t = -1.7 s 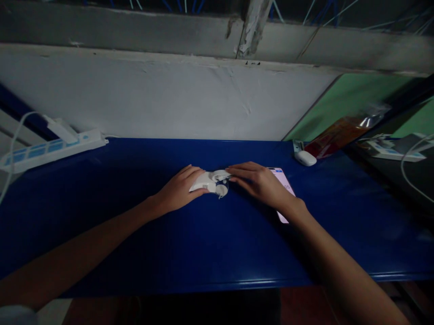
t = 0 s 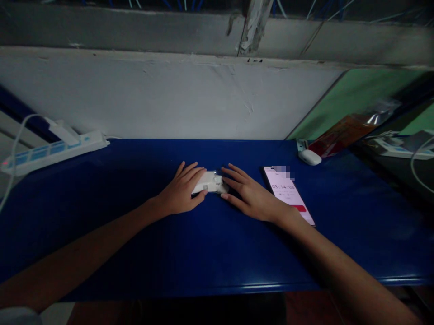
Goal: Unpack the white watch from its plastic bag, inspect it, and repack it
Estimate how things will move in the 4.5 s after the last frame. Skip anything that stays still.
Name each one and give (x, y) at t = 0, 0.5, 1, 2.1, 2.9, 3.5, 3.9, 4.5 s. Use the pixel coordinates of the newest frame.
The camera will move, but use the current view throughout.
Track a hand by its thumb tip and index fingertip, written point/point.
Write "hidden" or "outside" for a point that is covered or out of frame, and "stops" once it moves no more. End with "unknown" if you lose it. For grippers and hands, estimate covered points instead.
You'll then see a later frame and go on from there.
white wristwatch: hidden hidden hidden hidden hidden hidden (226, 175) (218, 183)
clear plastic bag with white label: (209, 182) (209, 183) (209, 182) (208, 183) (207, 183) (213, 187) (222, 179) (218, 191)
right hand: (222, 197)/(219, 180) (223, 196)/(220, 175) (221, 195)/(213, 178) (216, 205)/(211, 178) (209, 200)/(211, 179) (230, 186)/(220, 182) (237, 169)/(233, 168) (228, 180)/(220, 169)

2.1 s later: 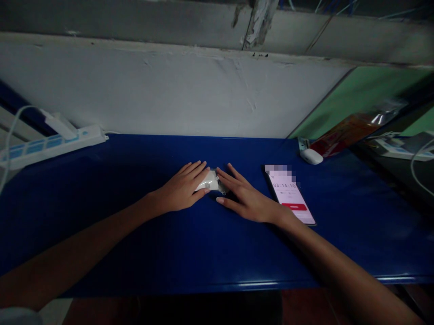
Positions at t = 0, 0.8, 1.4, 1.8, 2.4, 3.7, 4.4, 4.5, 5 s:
white wristwatch: hidden hidden hidden (228, 172) (219, 180) (215, 175) stops
clear plastic bag with white label: (210, 181) (208, 180) (214, 185) (224, 177) (219, 188) (215, 183) stops
right hand: (217, 202)/(212, 175) (210, 198)/(212, 176) (232, 183)/(222, 180) (239, 166)/(235, 165) (230, 178)/(222, 166) (225, 204)/(224, 162) stops

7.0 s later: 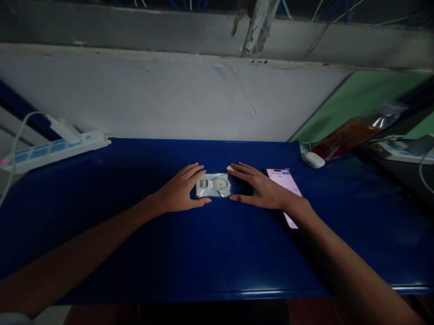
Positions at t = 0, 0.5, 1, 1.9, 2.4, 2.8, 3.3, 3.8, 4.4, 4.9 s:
left hand: (208, 201)/(208, 172) (208, 192)/(209, 173) (205, 193)/(208, 161) (206, 191)/(208, 170) (206, 194)/(209, 169) (206, 193)/(209, 171) (203, 192)/(208, 172) (200, 193)/(206, 174) (208, 194)/(211, 173) (208, 191)/(207, 170)
right hand: (232, 200)/(226, 169) (233, 188)/(222, 181) (234, 175)/(229, 166) (230, 198)/(227, 168) (223, 188)/(223, 166) (228, 180)/(221, 171) (236, 178)/(222, 172) (230, 188)/(223, 174) (223, 192)/(219, 183) (234, 189)/(225, 176)

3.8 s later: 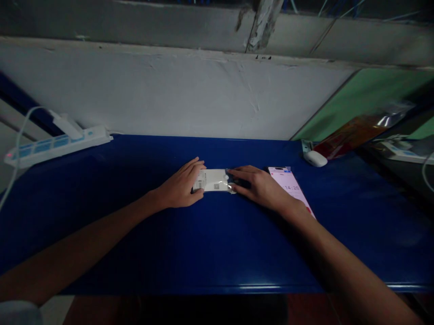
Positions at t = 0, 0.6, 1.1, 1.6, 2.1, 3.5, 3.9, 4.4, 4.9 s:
white wristwatch: hidden hidden (229, 180) (233, 176) (265, 165) (216, 152) stops
clear plastic bag with white label: (214, 180) (212, 181) (212, 179) (212, 179) (213, 179) (204, 174) stops
left hand: (202, 190)/(207, 171) (210, 191)/(212, 171) (209, 188)/(208, 168) (210, 189)/(210, 170) (211, 194)/(209, 165) (222, 177)/(229, 188) (219, 179)/(228, 187) (220, 178)/(228, 185) (218, 177)/(225, 183)
right hand: (231, 185)/(225, 172) (224, 190)/(220, 180) (235, 186)/(226, 173) (236, 176)/(228, 174) (275, 143)/(252, 152) (217, 138)/(196, 147) (217, 138)/(196, 148) (217, 138)/(195, 149) (217, 142)/(196, 147)

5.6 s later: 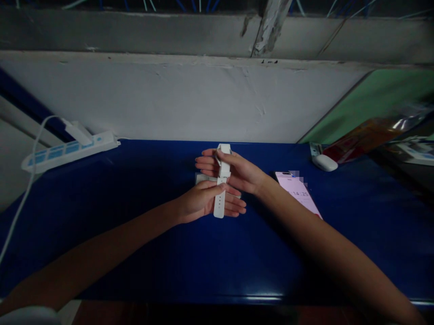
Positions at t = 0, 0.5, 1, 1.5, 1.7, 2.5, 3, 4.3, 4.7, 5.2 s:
white wristwatch: (224, 161) (224, 160) (222, 160) (237, 150) (225, 157) (226, 169) (225, 171) (216, 164) (234, 176) (243, 181)
clear plastic bag with white label: (210, 180) (210, 180) (210, 180) (210, 180) (210, 180) (210, 180) (210, 180) (210, 180) (218, 186) (218, 183)
left hand: (230, 186)/(239, 196) (231, 188)/(240, 196) (231, 191)/(239, 195) (200, 157)/(232, 175) (221, 168)/(231, 174) (231, 185)/(238, 197) (229, 185)/(237, 196) (218, 175)/(219, 173) (221, 199)/(222, 176) (219, 192)/(222, 176)
right hand: (212, 151)/(204, 153) (220, 148)/(206, 152) (224, 144)/(202, 155) (239, 125)/(236, 136) (220, 141)/(215, 151) (221, 143)/(217, 159) (231, 132)/(205, 149) (225, 163)/(213, 159) (247, 183)/(237, 172) (253, 187)/(245, 178)

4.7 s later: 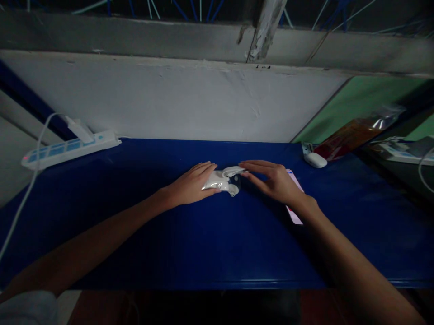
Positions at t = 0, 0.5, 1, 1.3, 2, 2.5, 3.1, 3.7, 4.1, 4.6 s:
white wristwatch: (233, 171) (241, 176) (232, 179) (231, 180) hidden hidden hidden hidden hidden hidden
right hand: (245, 177)/(235, 167) (250, 182)/(243, 174) (237, 185)/(229, 177) (239, 184)/(231, 180) (235, 190)/(228, 179) (230, 205)/(226, 180) (238, 183)/(230, 174) (226, 213)/(224, 174) (222, 215)/(223, 174) (219, 216)/(222, 174)

